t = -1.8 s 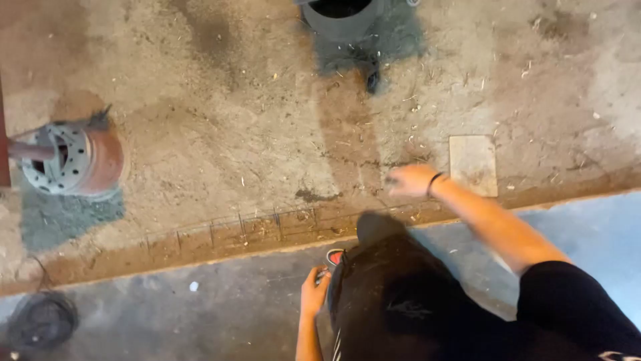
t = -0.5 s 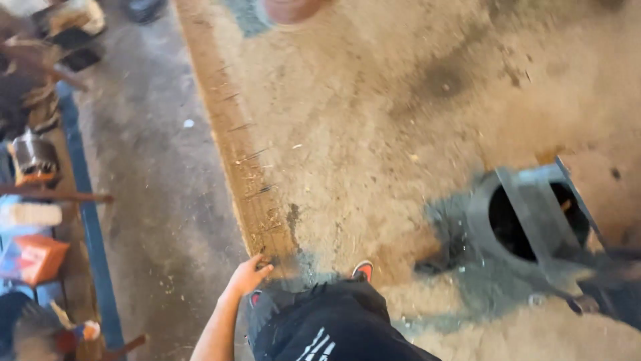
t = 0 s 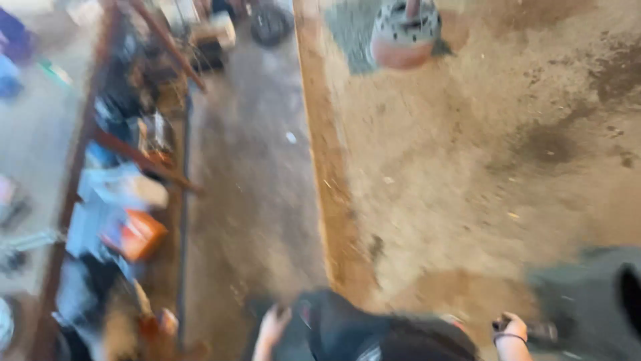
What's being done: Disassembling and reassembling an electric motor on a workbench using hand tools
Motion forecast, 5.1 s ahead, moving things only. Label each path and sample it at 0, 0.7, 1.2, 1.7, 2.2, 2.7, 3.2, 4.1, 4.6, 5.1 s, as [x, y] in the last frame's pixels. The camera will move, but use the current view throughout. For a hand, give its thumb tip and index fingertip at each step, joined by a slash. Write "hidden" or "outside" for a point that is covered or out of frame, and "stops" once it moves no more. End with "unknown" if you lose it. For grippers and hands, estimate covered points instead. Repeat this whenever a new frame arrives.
short-handled steel sledge hammer: [523, 329] [176, 202] [73, 220] [4, 295] [4, 318] [3, 317] [2, 320] [20, 248] [136, 148] [159, 79]
round grey metal motor end cover: [3, 323] [3, 323] [3, 323] outside outside outside outside outside [8, 156] [80, 82]
left hand: [293, 308]/[292, 306] [197, 346]/[202, 344] [29, 353]/[26, 357] outside outside outside outside outside [17, 185]/[27, 189] [80, 98]/[89, 108]
right hand: [504, 310]/[508, 312] [176, 226]/[187, 226] [89, 220]/[100, 219] [11, 284]/[29, 277] [4, 308]/[17, 293] [1, 308]/[18, 291] outside/[15, 294] [20, 256]/[43, 253] [137, 157]/[152, 159] [163, 84]/[167, 92]

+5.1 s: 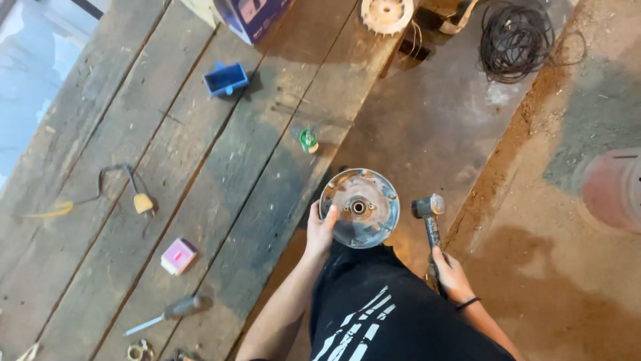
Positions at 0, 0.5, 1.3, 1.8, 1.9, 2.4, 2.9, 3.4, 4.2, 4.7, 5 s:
short-handled steel sledge hammer: [431, 223] [433, 50] outside [413, 14] [402, 19] [400, 8] [394, 19] [390, 21] outside outside outside
round grey metal motor end cover: [359, 208] [375, 99] [373, 42] [374, 35] [375, 39] [375, 37] [375, 37] [373, 34] [372, 27] [373, 26] outside
left hand: [335, 207]/[328, 200] [356, 95]/[344, 96] [362, 42]/[345, 58] [395, 45]/[352, 18] [392, 51]/[353, 22] [389, 55]/[352, 18] [387, 55]/[353, 18] [384, 53]/[351, 19] [393, 39]/[362, 20] [385, 47]/[376, 33] [390, 1]/outside
right hand: [435, 247]/[432, 265] [443, 73]/[445, 92] outside [441, 0]/[446, 4] [430, 5]/[437, 8] outside [423, 11]/[441, 5] [416, 15]/[433, 12] outside/[454, 17] [482, 12]/[481, 32] [464, 1]/[471, 17]

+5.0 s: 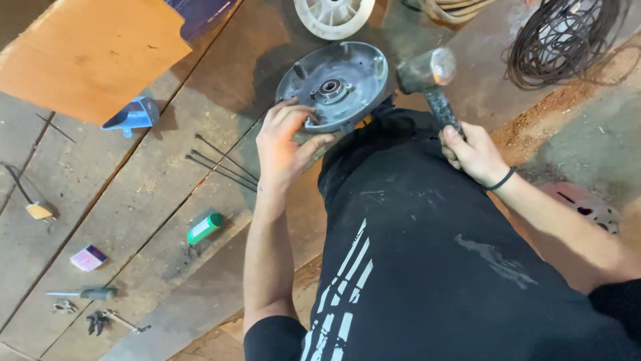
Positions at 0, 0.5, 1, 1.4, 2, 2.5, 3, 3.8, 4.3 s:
short-handled steel sledge hammer: [433, 85] [417, 95] [369, 116] [378, 120] [388, 123] [374, 118] [370, 106] [379, 104] [386, 94]
round grey metal motor end cover: [332, 88] [343, 104] [345, 106] [343, 105] [344, 105] [347, 102] [348, 100] [348, 102] [341, 104]
left hand: [336, 137]/[316, 121] [354, 155]/[350, 146] [352, 159]/[308, 100] [351, 158]/[306, 101] [351, 159]/[308, 101] [352, 157]/[309, 99] [352, 156]/[311, 98] [353, 156]/[311, 100] [347, 141]/[300, 100]
right hand: [447, 126]/[444, 148] [444, 125]/[447, 141] [398, 133]/[417, 130] [402, 147]/[427, 141] [406, 157]/[409, 145] [399, 143]/[428, 140] [401, 130]/[430, 132] [403, 130]/[428, 133] [412, 123]/[423, 143]

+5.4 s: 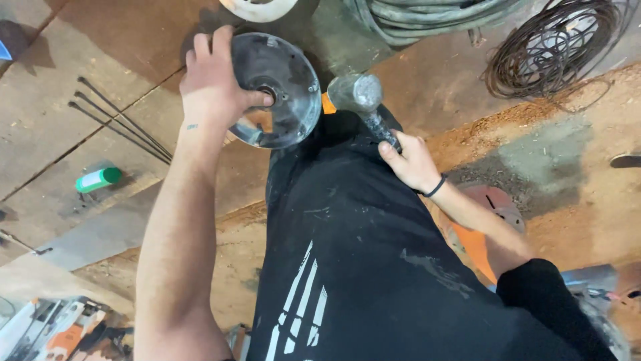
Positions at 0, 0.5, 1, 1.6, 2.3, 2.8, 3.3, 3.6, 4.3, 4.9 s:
short-handled steel sledge hammer: [366, 105] [316, 108] [315, 112] [322, 127] [311, 111] [312, 110] [310, 104] [372, 79] [342, 49] [274, 80]
round grey metal motor end cover: [266, 92] [269, 93] [267, 93] [267, 90] [266, 86] [264, 85] [262, 86] [258, 86] [266, 104] [224, 209]
left hand: [272, 102]/[229, 34] [266, 129]/[236, 34] [267, 124]/[262, 37] [266, 124]/[261, 36] [264, 121]/[258, 31] [264, 119]/[257, 31] [266, 119]/[258, 32] [273, 121]/[241, 26] [241, 105]/[216, 92] [201, 229]/[205, 224]
right hand: [381, 145]/[396, 154] [346, 139]/[367, 140] [335, 142]/[354, 146] [341, 146]/[358, 142] [334, 135]/[356, 132] [335, 135]/[357, 128] [334, 132]/[357, 134] [366, 128]/[379, 143] [360, 98]/[387, 104] [321, 123]/[327, 102]

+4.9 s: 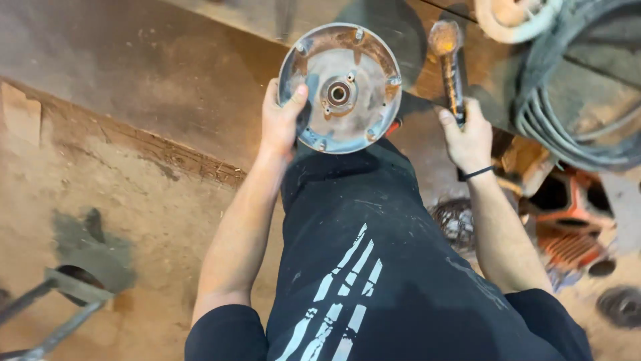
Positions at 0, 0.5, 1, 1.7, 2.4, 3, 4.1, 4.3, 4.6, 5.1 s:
round grey metal motor end cover: [340, 90] [105, 131] [4, 129] outside outside outside outside outside outside outside
left hand: [307, 84]/[297, 86] [77, 144]/[79, 136] outside outside outside outside outside outside outside outside
right hand: [443, 111]/[455, 104] [356, 51]/[365, 29] [44, 148]/[10, 128] outside outside outside outside outside outside outside

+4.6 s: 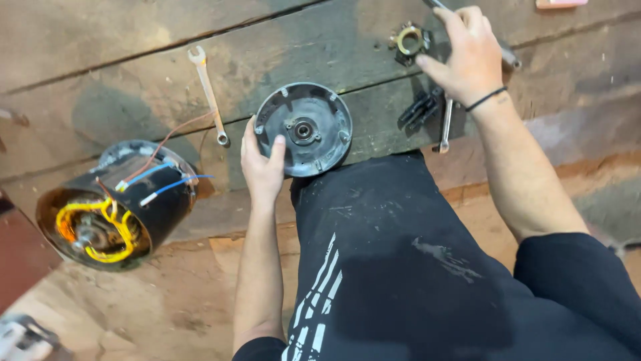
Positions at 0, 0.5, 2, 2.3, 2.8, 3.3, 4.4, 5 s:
brass ring switch part: [410, 41] [420, 32] [307, 132] stops
left hand: [279, 140]/[254, 118] [274, 137]/[253, 119] [290, 140]/[285, 131] [295, 147]/[288, 140] [296, 148]/[287, 140] [297, 148]/[287, 141] [304, 150]/[294, 144] [302, 151]/[292, 142]
right hand: [421, 59]/[439, 10] [421, 50]/[432, 19] [315, 138]/[313, 119] [318, 124]/[308, 122] [312, 121]/[302, 121] [323, 123]/[310, 111] [319, 116]/[309, 111] [321, 118]/[312, 113]

